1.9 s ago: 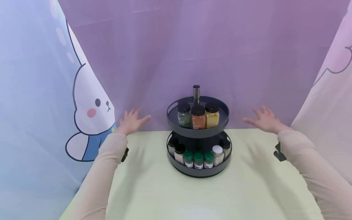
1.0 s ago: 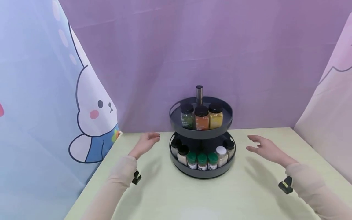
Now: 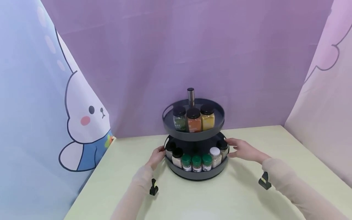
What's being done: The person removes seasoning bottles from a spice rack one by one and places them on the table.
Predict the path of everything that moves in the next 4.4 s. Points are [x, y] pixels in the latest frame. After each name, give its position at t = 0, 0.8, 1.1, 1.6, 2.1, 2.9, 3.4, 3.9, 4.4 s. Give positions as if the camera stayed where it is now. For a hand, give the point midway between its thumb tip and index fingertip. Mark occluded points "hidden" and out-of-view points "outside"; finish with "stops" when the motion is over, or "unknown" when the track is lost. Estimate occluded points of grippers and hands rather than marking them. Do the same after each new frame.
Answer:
black-lidded jar of gray-brown spice: [223, 150] [222, 148] [221, 149] [222, 149] [222, 148] [222, 147] [222, 143] [223, 141] [227, 140]
right hand: [225, 147] [219, 152] [218, 153] [219, 154] [219, 155] [220, 153] [219, 148] [220, 146] [225, 142]

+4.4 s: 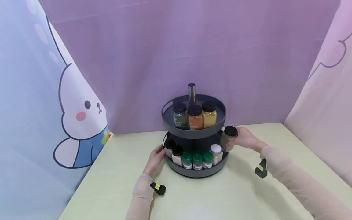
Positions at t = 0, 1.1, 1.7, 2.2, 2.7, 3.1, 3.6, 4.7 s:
black-lidded jar of gray-brown spice: [228, 138] [249, 136] [255, 139] [256, 141] stops
right hand: [225, 140] [245, 136] [252, 139] [253, 142] stops

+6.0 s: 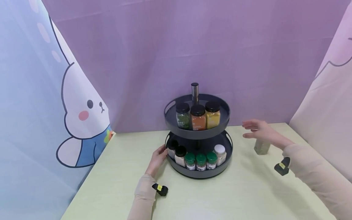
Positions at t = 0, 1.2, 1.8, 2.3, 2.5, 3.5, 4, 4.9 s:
white-lidded jar of pale seasoning: [219, 155] [220, 154] [220, 154] [220, 153] [220, 153] [220, 153] [221, 152] [229, 144]
right hand: [241, 130] [216, 155] [214, 157] [213, 158] [213, 158] [213, 159] [215, 158] [225, 145]

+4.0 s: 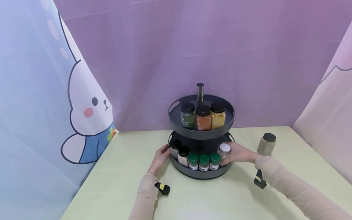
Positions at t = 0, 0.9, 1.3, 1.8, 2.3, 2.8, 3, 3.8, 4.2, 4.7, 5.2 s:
white-lidded jar of pale seasoning: [223, 153] [232, 145] [242, 145] [257, 148] [266, 152] [276, 155] [280, 155] [284, 154] stops
right hand: [218, 158] [228, 147] [238, 146] [252, 148] [260, 151] [271, 154] [275, 153] unknown

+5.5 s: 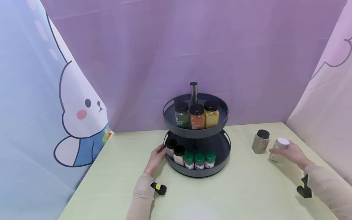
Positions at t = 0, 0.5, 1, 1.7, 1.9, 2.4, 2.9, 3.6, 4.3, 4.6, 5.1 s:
right hand: [275, 146] [276, 146] [276, 146] [280, 129] [275, 128] [250, 131] [226, 144] [210, 157] [205, 161] stops

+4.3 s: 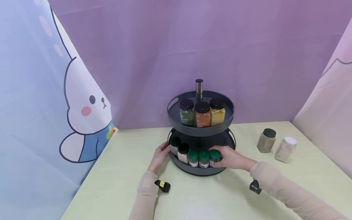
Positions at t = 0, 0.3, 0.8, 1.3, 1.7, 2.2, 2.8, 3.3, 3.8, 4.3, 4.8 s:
small green-capped spice bottle: [215, 158] [214, 159] [214, 158] [216, 157] [219, 154] [227, 146] [244, 141] [253, 143] stops
right hand: [209, 159] [209, 161] [209, 162] [211, 160] [214, 155] [223, 147] [239, 141] [247, 142] stops

